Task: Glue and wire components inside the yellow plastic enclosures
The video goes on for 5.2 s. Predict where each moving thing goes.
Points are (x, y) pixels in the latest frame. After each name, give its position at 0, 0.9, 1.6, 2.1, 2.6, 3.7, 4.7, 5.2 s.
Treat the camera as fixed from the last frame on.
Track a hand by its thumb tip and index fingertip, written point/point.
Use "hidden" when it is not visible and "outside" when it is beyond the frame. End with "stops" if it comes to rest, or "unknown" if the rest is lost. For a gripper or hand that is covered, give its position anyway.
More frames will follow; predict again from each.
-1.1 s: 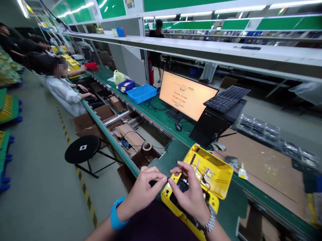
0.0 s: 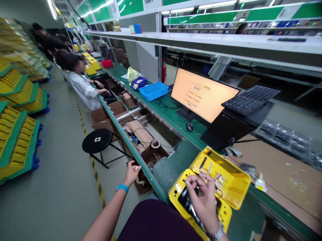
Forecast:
small black adhesive strip: (197, 185) (212, 175) (257, 203) (220, 172) hidden hidden (239, 204) (227, 188)
left hand: (141, 166)/(136, 162) (142, 167)/(136, 166) (203, 175)/(204, 177) (198, 175)/(203, 177) (199, 173)/(201, 176) (197, 176)/(199, 175) (217, 180)/(215, 182) (226, 184)/(223, 184)
right hand: (189, 183)/(198, 177) (203, 181)/(213, 177) (244, 199)/(254, 200) (215, 171)/(220, 167) (206, 168)/(208, 163) (199, 167)/(204, 158) (241, 214)/(237, 204) (229, 196)/(222, 187)

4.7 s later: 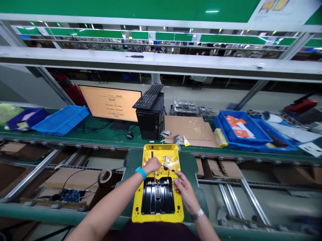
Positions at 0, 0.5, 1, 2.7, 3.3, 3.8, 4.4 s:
small black adhesive strip: (173, 171) (165, 167) (165, 167) hidden hidden hidden hidden
left hand: (161, 165)/(160, 168) (165, 163)/(163, 166) (165, 167)/(164, 163) (169, 170)/(163, 174) (169, 172)/(164, 176) (124, 176)/(128, 168) (138, 175)/(144, 174)
right hand: (175, 178)/(174, 172) (166, 172)/(164, 168) (164, 174)/(163, 168) (172, 166)/(171, 166) (171, 165)/(170, 168) (180, 187)/(178, 188) (189, 201)/(188, 199)

